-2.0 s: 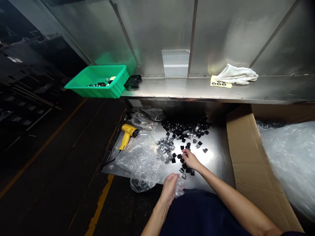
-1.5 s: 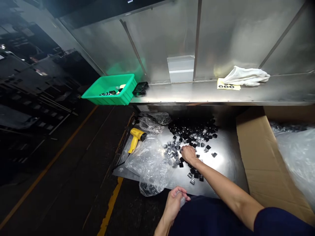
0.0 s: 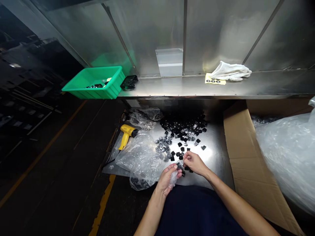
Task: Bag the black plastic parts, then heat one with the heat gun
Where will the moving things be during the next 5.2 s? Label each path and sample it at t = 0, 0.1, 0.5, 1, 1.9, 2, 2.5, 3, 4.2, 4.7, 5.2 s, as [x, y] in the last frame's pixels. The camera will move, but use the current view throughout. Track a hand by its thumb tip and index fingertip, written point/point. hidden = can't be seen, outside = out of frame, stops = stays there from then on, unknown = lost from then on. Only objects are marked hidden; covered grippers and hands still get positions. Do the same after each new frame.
crumpled clear plastic wad: [173, 178] [172, 178] [171, 179] [172, 178] [178, 171] [176, 181] [174, 184] [177, 184] [176, 177] [176, 179] [173, 191]
left hand: [177, 166]/[176, 165] [176, 166]/[175, 165] [174, 167]/[172, 167] [176, 167]/[174, 168] [178, 162]/[178, 166] [179, 168]/[176, 171] [176, 171]/[178, 171] [176, 166]/[178, 166] [178, 164]/[177, 163] [175, 166]/[176, 164] [174, 179]/[174, 181]
right hand: [185, 160]/[185, 159] [185, 157]/[185, 156] [186, 157]/[185, 156] [187, 157]/[188, 156] [189, 154]/[187, 154] [182, 155]/[180, 154] [175, 151]/[173, 150] [176, 153]/[176, 154] [188, 148]/[185, 147] [178, 160]/[175, 161] [172, 157]/[171, 152]

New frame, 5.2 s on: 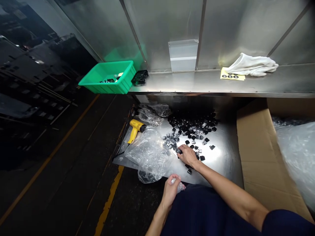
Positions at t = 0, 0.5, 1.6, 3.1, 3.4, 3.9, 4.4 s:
crumpled clear plastic wad: [179, 187] [181, 173] [185, 161] [181, 173] [182, 173] [184, 171] [187, 166]
small black plastic part: [178, 151] [185, 161] [192, 156] hidden hidden hidden hidden
small black plastic part: hidden hidden hidden [183, 161] [183, 161] [187, 156] [188, 154]
left hand: [181, 176]/[181, 178] [183, 162]/[183, 159] [190, 155]/[190, 156] [182, 162]/[180, 161] [182, 162]/[179, 162] [185, 161]/[183, 159] [186, 154]/[187, 157]
right hand: [179, 154]/[177, 149] [187, 162]/[184, 158] [200, 147]/[198, 146] [186, 159]/[186, 162] [192, 153]/[192, 155] [192, 154]/[192, 152] unknown

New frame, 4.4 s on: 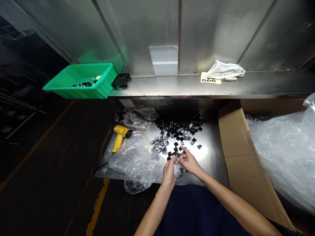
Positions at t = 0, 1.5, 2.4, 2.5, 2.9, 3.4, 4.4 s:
crumpled clear plastic wad: [177, 170] [173, 173] [170, 177] [170, 178] [172, 175] [174, 175] [173, 187]
left hand: [175, 158]/[176, 161] [172, 161]/[172, 159] [172, 165]/[172, 166] [172, 166]/[172, 166] [174, 164]/[173, 165] [175, 163]/[174, 164] [178, 177]/[174, 173]

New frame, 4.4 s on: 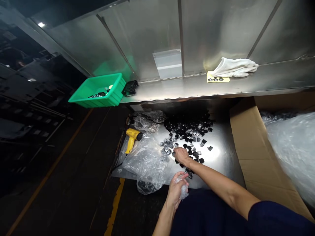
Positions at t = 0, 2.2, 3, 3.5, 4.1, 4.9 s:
crumpled clear plastic wad: [183, 188] [182, 170] [185, 165] [185, 188] [183, 176] [186, 169]
small black plastic part: [174, 151] [187, 161] hidden hidden hidden hidden
small black plastic part: hidden hidden hidden [175, 143] [184, 162] [190, 159]
left hand: [187, 179]/[184, 174] [184, 161]/[183, 161] [185, 154]/[186, 155] [189, 182]/[184, 181] [182, 162]/[181, 160] [186, 159]/[186, 160]
right hand: [175, 154]/[174, 152] [200, 151]/[199, 150] [201, 152]/[200, 150] [175, 148]/[175, 143] [188, 160]/[187, 160] [203, 149]/[202, 148]

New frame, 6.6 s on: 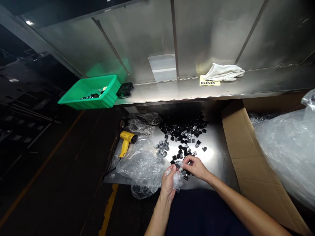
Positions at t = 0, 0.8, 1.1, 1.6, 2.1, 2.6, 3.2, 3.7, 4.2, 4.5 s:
crumpled clear plastic wad: [177, 180] [177, 183] [178, 177] [178, 171] [170, 192] [175, 180] [177, 177] [177, 174] [175, 173] [178, 169]
small black plastic part: [178, 165] [179, 168] [180, 164] [181, 156] hidden hidden hidden hidden hidden hidden
small black plastic part: hidden hidden hidden hidden [165, 148] [175, 153] [178, 162] [177, 160] [180, 160] [181, 157]
left hand: [177, 166]/[175, 165] [177, 169]/[176, 169] [178, 165]/[177, 165] [178, 158]/[178, 158] [167, 179]/[168, 177] [173, 165]/[172, 163] [176, 164]/[178, 161] [175, 162]/[174, 162] [174, 161]/[171, 161] [179, 159]/[176, 158]
right hand: [182, 166]/[185, 166] [187, 158]/[188, 158] [191, 153]/[192, 153] [192, 156]/[192, 156] [166, 150]/[166, 147] [177, 154]/[178, 155] [182, 164]/[182, 164] [184, 158]/[183, 156] [188, 152]/[188, 149] [187, 153]/[186, 153]

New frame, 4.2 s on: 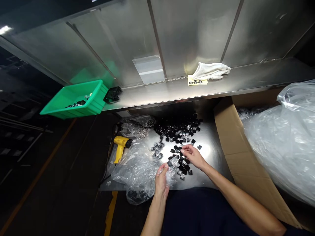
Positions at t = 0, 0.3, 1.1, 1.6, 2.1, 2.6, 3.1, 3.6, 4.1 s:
crumpled clear plastic wad: [170, 176] [173, 172] [175, 167] [171, 185] [171, 176] [171, 180] [173, 180] [173, 168] [170, 193]
small black plastic part: [174, 162] [175, 159] [178, 153] hidden hidden hidden hidden hidden hidden
small black plastic part: hidden hidden hidden [159, 145] [168, 158] [171, 164] [175, 165] hidden hidden
left hand: [168, 164]/[166, 164] [173, 161]/[171, 160] [173, 157]/[174, 159] [171, 173]/[169, 171] [167, 160]/[166, 159] [170, 167]/[169, 165] [172, 166]/[171, 167] [172, 159]/[171, 160] [169, 177]/[169, 181]
right hand: [181, 153]/[181, 150] [181, 154]/[180, 154] [181, 148]/[180, 148] [162, 145]/[160, 146] [172, 155]/[172, 156] [173, 161]/[172, 159] [182, 156]/[181, 154] [185, 151]/[184, 150] [162, 152]/[161, 146]

